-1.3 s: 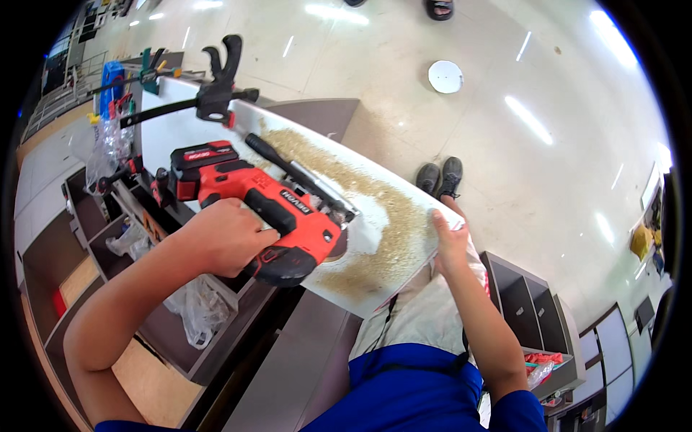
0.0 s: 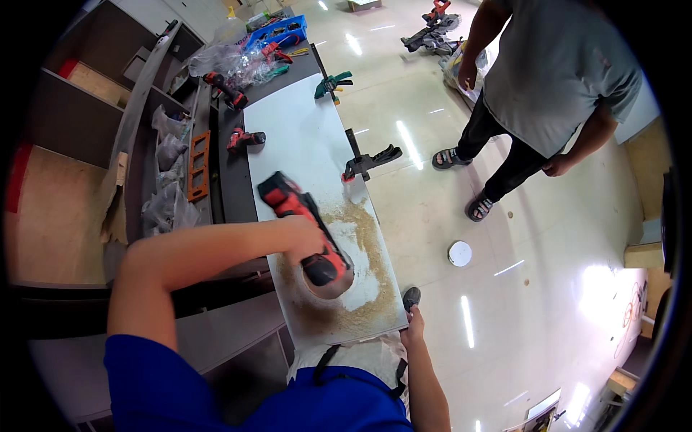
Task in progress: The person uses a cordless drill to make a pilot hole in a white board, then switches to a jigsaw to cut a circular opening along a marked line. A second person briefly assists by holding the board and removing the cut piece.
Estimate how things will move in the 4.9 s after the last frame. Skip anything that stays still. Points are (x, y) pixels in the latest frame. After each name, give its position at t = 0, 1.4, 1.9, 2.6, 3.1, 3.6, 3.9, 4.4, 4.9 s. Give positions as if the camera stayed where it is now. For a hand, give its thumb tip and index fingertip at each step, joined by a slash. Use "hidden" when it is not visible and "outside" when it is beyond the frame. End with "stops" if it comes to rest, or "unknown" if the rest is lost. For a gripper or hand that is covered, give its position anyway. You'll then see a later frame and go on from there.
red and black cordless jigsaw: (309, 235) (292, 342) (304, 338) (316, 323) (315, 320) (316, 317) (318, 317) (317, 314) (317, 320)
left hand: (288, 257)/(299, 254) (299, 365)/(295, 355) (317, 356)/(309, 349) (323, 345)/(318, 338) (323, 343)/(316, 336) (322, 341)/(316, 333) (320, 343)/(318, 331) (324, 337)/(319, 330) (326, 339)/(322, 333)
right hand: (411, 305)/(404, 305) (395, 285)/(394, 288) (391, 291)/(390, 292) (386, 293)/(385, 296) (386, 290)/(388, 285) (384, 284)/(387, 277) (377, 287)/(382, 280) (380, 286)/(383, 279) (390, 281)/(392, 276)

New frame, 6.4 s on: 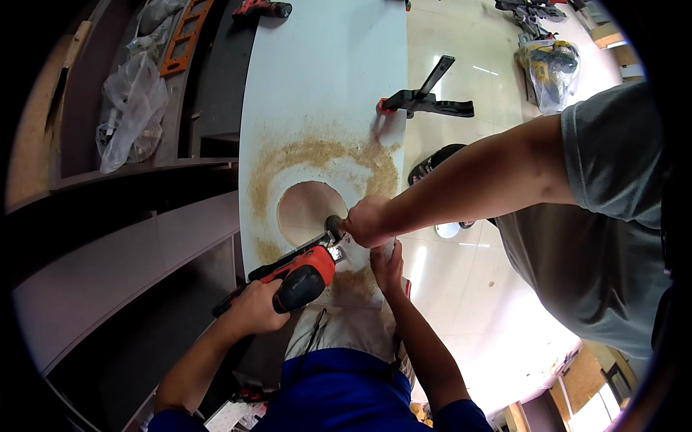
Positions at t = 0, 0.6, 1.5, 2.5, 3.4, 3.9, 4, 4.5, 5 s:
red and black cordless jigsaw: (288, 276) (291, 277) (295, 277) (311, 277) (316, 274) stops
left hand: (286, 309)/(283, 297) (289, 309)/(284, 297) (285, 314)/(287, 299) (303, 312)/(302, 298) (302, 313)/(303, 300) (304, 310)/(305, 298) stops
right hand: (374, 246)/(385, 240) (384, 248)/(382, 243) (382, 254)/(377, 255) (382, 264)/(374, 277) (380, 264)/(376, 277) (380, 265)/(374, 278) stops

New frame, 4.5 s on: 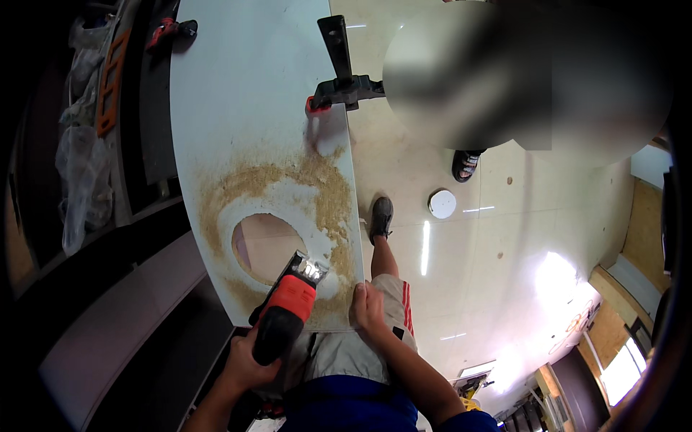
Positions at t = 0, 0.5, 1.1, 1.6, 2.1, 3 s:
red and black cordless jigsaw: (284, 311) (286, 309) (286, 309) (285, 309) (273, 303) (243, 355)
left hand: (277, 352)/(275, 341) (279, 352)/(276, 335) (283, 349)/(279, 338) (287, 353)/(278, 340) (278, 344)/(273, 334) (260, 383)/(255, 371)
right hand: (359, 284)/(358, 296) (359, 285)/(358, 297) (360, 285)/(359, 300) (359, 285)/(358, 299) (366, 283)/(364, 291) (357, 268)/(358, 253)

